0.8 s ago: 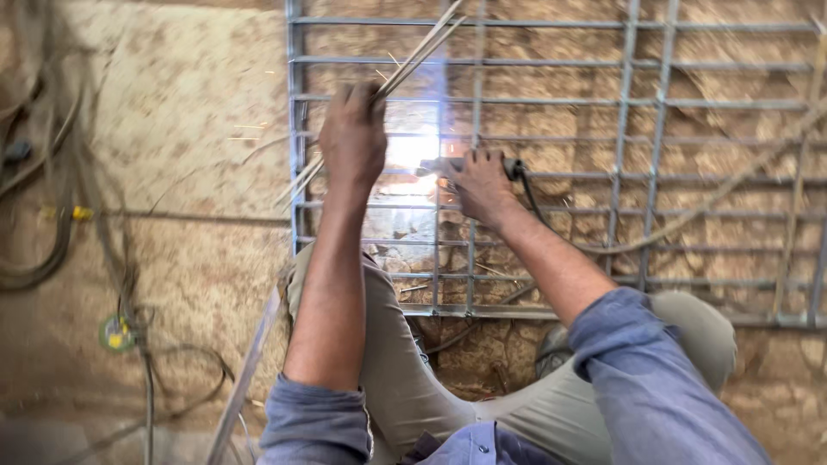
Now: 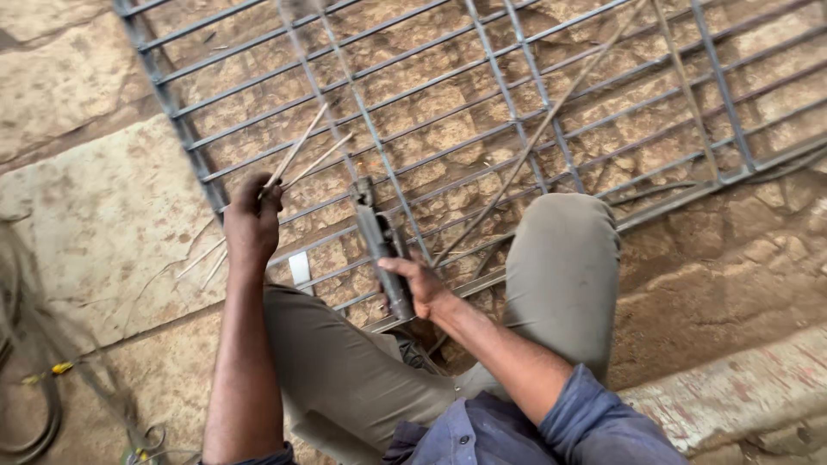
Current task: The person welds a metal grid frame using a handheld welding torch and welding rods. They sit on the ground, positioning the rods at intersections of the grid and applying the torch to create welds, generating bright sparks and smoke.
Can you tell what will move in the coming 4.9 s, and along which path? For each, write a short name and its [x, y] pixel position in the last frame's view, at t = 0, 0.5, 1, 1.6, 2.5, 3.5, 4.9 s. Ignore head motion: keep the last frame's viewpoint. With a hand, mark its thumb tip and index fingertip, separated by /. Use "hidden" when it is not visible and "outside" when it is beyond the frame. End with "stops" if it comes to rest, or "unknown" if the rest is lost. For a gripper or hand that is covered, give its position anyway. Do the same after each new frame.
black welding electrode holder: [384, 252] [389, 253] [398, 251] [401, 251] [399, 234] [322, 275] [346, 277]
bunch of thin welding rods: [269, 191] [235, 229] [103, 180] [155, 241] [192, 240] [127, 283] [191, 235]
single welding rod: hidden hidden hidden [197, 205] [215, 210] [238, 224] [316, 221]
left hand: [280, 190]/[276, 177] [249, 221]/[249, 206] [136, 174]/[167, 190] [158, 210]/[169, 211] [193, 215]/[205, 212] [129, 272]/[148, 249] [194, 223]/[197, 224]
right hand: [384, 264]/[375, 261] [396, 273]/[380, 262] [412, 276]/[382, 253] [415, 278]/[391, 253] [400, 255]/[400, 246] [334, 295]/[322, 253] [376, 296]/[348, 265]

